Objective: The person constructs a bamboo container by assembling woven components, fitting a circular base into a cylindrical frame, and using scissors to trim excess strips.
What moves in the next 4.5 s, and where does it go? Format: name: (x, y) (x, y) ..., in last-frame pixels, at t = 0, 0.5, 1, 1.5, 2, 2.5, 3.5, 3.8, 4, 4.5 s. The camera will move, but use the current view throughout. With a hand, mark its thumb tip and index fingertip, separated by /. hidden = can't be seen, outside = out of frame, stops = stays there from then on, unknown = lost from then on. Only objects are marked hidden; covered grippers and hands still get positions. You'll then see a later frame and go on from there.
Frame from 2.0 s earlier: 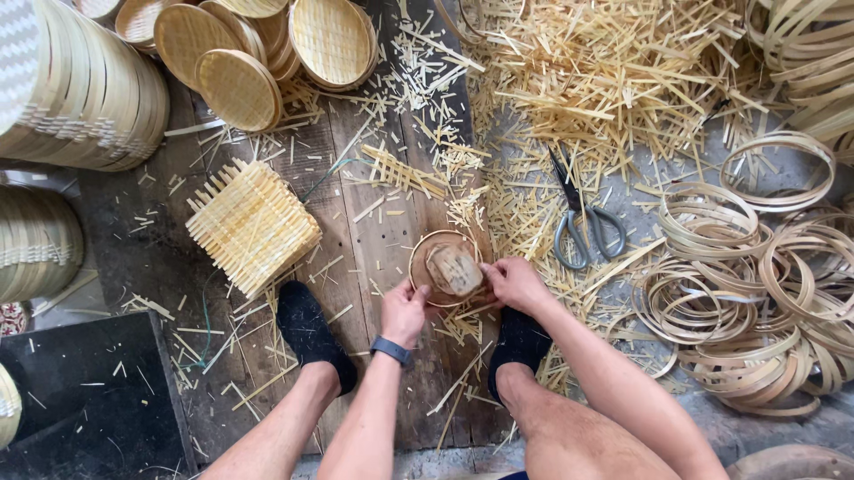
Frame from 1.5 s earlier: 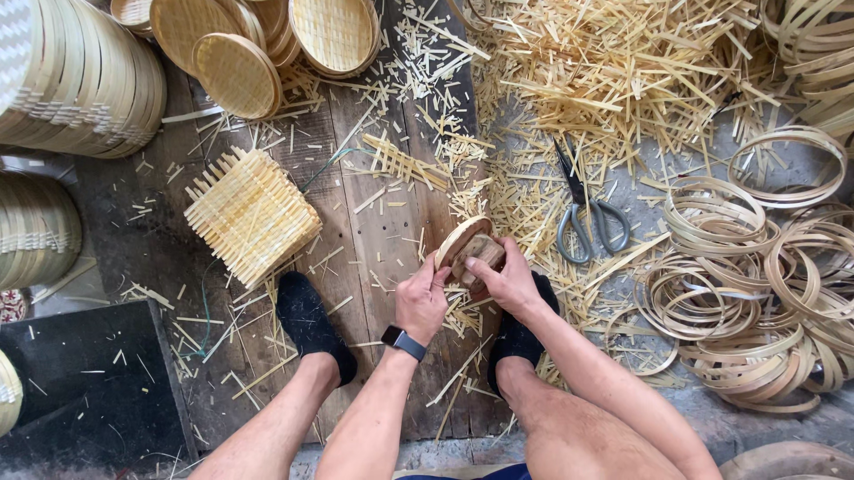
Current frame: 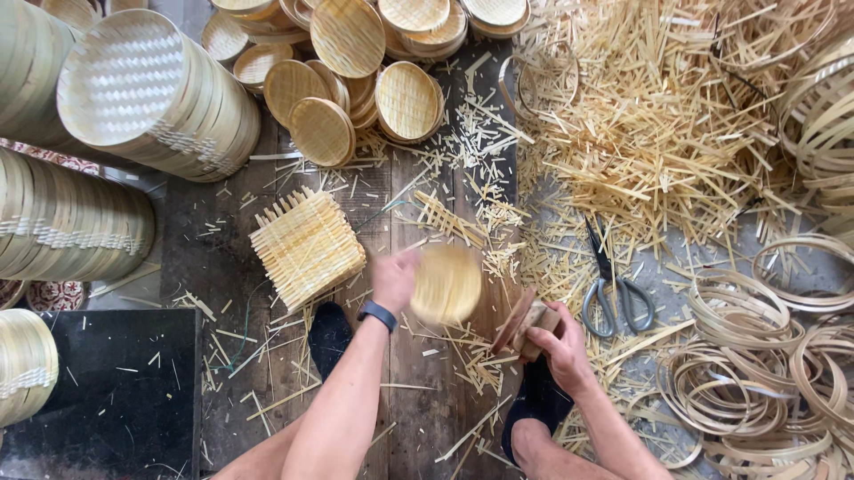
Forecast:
round wooden mold with block handle: (528, 325) (487, 328) (469, 315) (466, 315) hidden hidden hidden hidden hidden hidden
small round woven bamboo tray: (446, 284) hidden hidden hidden hidden hidden outside stops
woven bamboo mat: (307, 247) (307, 247) (298, 246) (340, 232) (472, 307) (471, 298) (471, 318) stops
thin bamboo ring: hidden hidden hidden hidden hidden hidden (602, 301) (587, 461) outside (520, 473)
left hand: (414, 252)/(420, 251) (465, 304)/(471, 304) (322, 281)/(308, 247) (375, 281)/(378, 282) (440, 313)/(426, 301) (438, 304)/(425, 287) (569, 323)/(580, 308) (523, 366)/(547, 369) (482, 359)/(525, 384) (439, 326)/(455, 392)
right hand: (535, 331)/(536, 310) (519, 315)/(497, 306) (495, 319)/(490, 316) (520, 306)/(506, 306) (500, 313)/(508, 313) (546, 292)/(556, 286) (590, 368)/(590, 355) (569, 440)/(566, 404) (526, 448)/(528, 437) (466, 403)/(478, 401)

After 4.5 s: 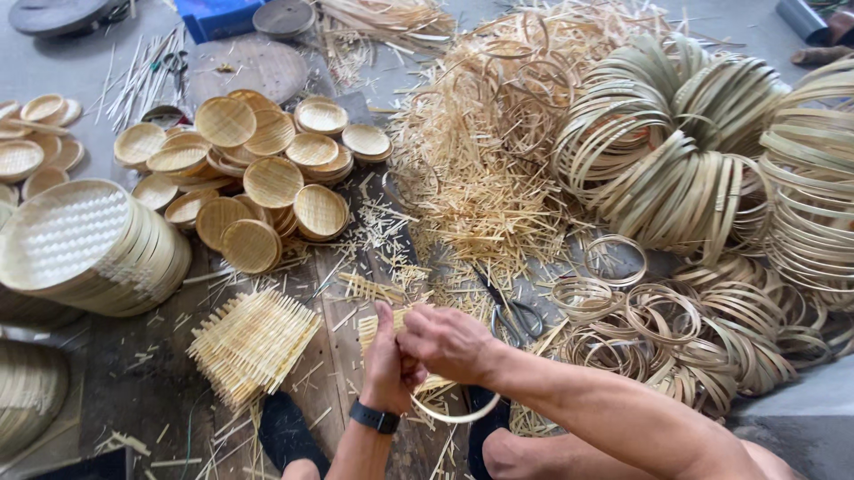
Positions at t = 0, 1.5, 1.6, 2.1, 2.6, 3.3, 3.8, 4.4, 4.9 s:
woven bamboo mat: (394, 344) (394, 344) (394, 344) (394, 344) (394, 344) (412, 323) (411, 325) (415, 336) (421, 310)
thin bamboo ring: (454, 383) (407, 340) (407, 339) (408, 338) (408, 339) (414, 332) (413, 334) (415, 341) (419, 329)
left hand: (375, 306)/(397, 347) (377, 341)/(373, 338) (378, 340)/(373, 336) (379, 344)/(373, 342) (379, 339)/(374, 339) (409, 304)/(409, 300) (405, 303)/(404, 305) (413, 319)/(406, 305) (428, 363)/(427, 334)
right hand: (405, 343)/(412, 340) (433, 325)/(434, 319) (433, 323)/(435, 318) (433, 323)/(435, 318) (431, 326)/(435, 321) (409, 362)/(412, 374) (427, 315)/(432, 321) (479, 261)/(492, 263) (515, 323)/(529, 302)

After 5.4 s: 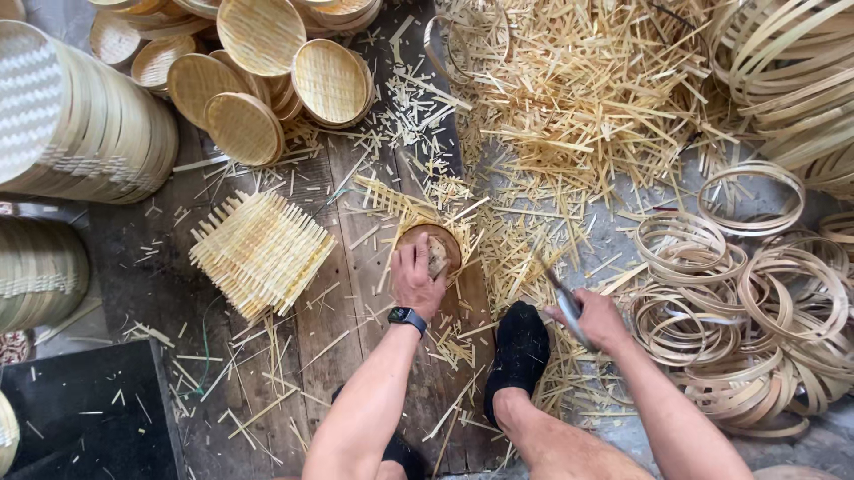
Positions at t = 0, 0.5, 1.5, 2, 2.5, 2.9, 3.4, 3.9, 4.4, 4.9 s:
round wooden mold with block handle: (431, 253) (448, 257) (459, 266) (454, 268) (450, 269) (447, 276) (445, 278) (440, 277) (440, 276) (454, 296)
large metal scissors: (564, 297) (521, 274) (518, 253) (506, 251) (510, 253) (496, 256) (495, 256) (498, 259) (514, 251) (562, 228)
woven bamboo mat: (431, 240) (445, 245) (458, 255) (454, 257) (449, 259) (443, 265) (442, 268) (439, 270) (441, 272) (455, 282)
thin bamboo ring: (430, 252) (446, 254) (456, 262) (453, 265) (447, 265) (444, 272) (442, 274) (439, 273) (440, 273) (454, 284)
left hand: (444, 264)/(425, 232) (465, 282)/(436, 242) (440, 280)/(463, 248) (470, 284)/(447, 245) (457, 295)/(452, 249) (446, 289)/(440, 248) (441, 295)/(449, 255) (454, 301)/(459, 269) (442, 305)/(465, 286) (449, 255)/(446, 250)
right hand: (549, 314)/(574, 315) (536, 293)/(549, 284) (531, 268)/(551, 252) (530, 267)/(544, 248) (540, 254)/(543, 251) (514, 272)/(534, 254) (519, 264)/(529, 255) (525, 264)/(535, 260) (540, 262)/(549, 260) (479, 278)/(484, 267)

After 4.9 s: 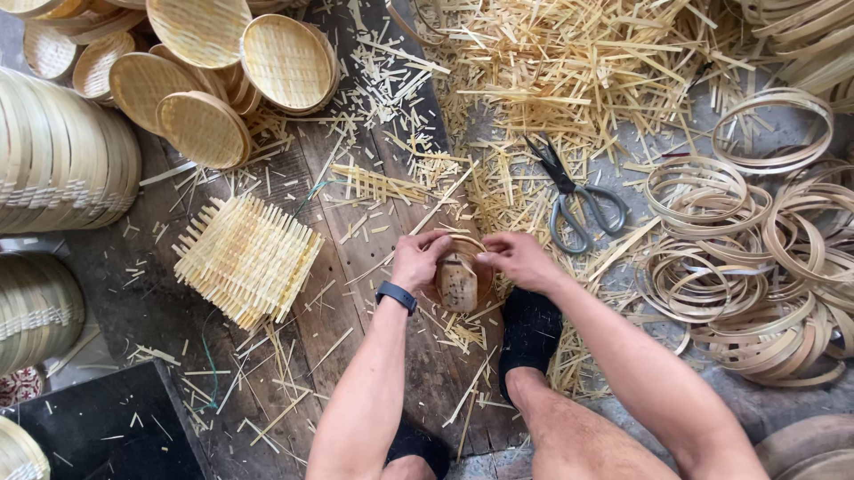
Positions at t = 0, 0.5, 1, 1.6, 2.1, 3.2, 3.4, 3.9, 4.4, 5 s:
round wooden mold with block handle: (458, 281) (460, 271) (443, 277) (457, 307) (455, 283) (461, 283) (442, 289) (429, 273) hidden hidden
woven bamboo mat: (456, 268) (457, 268) (445, 276) (457, 285) (444, 267) hidden hidden hidden hidden hidden
woven bamboo mat: (250, 259) (250, 259) (250, 259) (250, 259) (250, 259) (250, 259) (250, 259) (233, 255) (430, 274) (435, 266)
left hand: (447, 239)/(444, 233) (435, 234)/(433, 232) (421, 291)/(423, 287) (444, 296)/(447, 278) (425, 269)/(419, 251) (428, 269)/(448, 283) (415, 276)/(408, 264) (260, 273)/(259, 263) (445, 328)/(440, 306) (403, 277)/(385, 264)
right hand: (482, 259)/(486, 245) (486, 256)/(490, 260) (477, 270)/(482, 272) (467, 293)/(455, 279) (452, 301)/(477, 260) (477, 299)/(461, 283) (467, 271)/(462, 262) (472, 269)/(467, 267) (464, 273)/(466, 261) (502, 240)/(511, 227)

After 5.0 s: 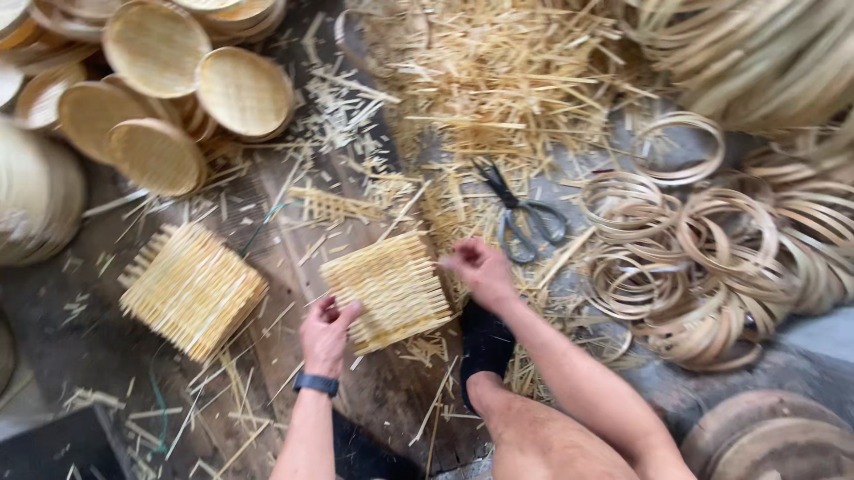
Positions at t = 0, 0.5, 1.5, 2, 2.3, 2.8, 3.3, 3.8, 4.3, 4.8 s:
thin bamboo ring: hidden (627, 192) (574, 205) (571, 202) (571, 199) (576, 188) (548, 265) (475, 466) (448, 430) (376, 361)
left hand: (357, 305)/(339, 296) (304, 303)/(280, 297) (295, 289)/(272, 280) (290, 277)/(270, 275) (291, 276)/(271, 275) (288, 271)/(266, 270) (409, 260)/(413, 225) (360, 380)/(410, 363) (330, 328)/(366, 387) (303, 306)/(309, 331)
right hand: (448, 262)/(456, 250) (601, 235)/(607, 226) (555, 233)/(561, 233) (568, 234)/(568, 229) (554, 233)/(561, 231) (575, 210)/(580, 211) (515, 290)/(526, 293) (418, 431)/(402, 419) (384, 380)/(386, 360) (404, 301)/(405, 335)

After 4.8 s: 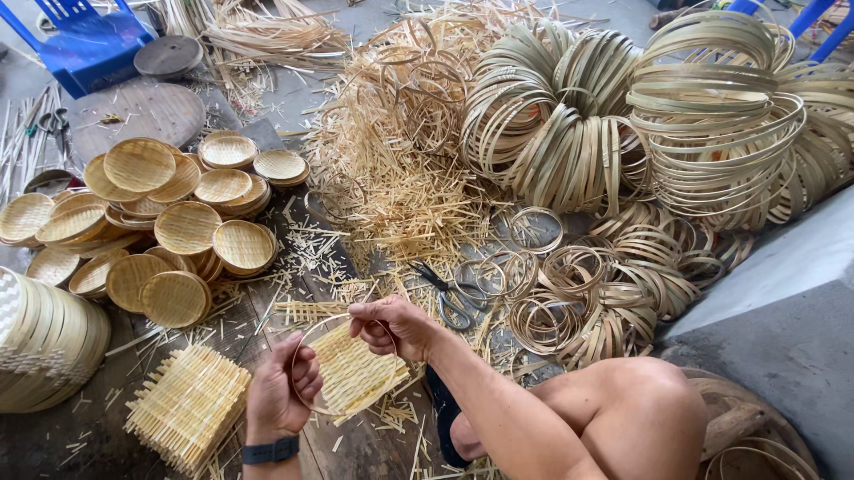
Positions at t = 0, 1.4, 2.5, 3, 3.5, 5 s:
woven bamboo mat: (354, 369) (354, 369) (354, 369) (354, 369) (354, 369) (363, 340)
thin bamboo ring: (343, 363) (367, 368) (362, 356) (364, 361) (363, 365) (364, 348)
left hand: (291, 337)/(295, 353) (330, 340)/(324, 360) (334, 372)/(326, 367) (336, 375)/(328, 372) (335, 375)/(328, 375) (347, 338)/(342, 321)
right hand: (354, 305)/(359, 331) (365, 317)/(389, 332) (382, 335)/(385, 328) (383, 336)/(386, 330) (385, 344)/(389, 337) (373, 380)/(384, 391)

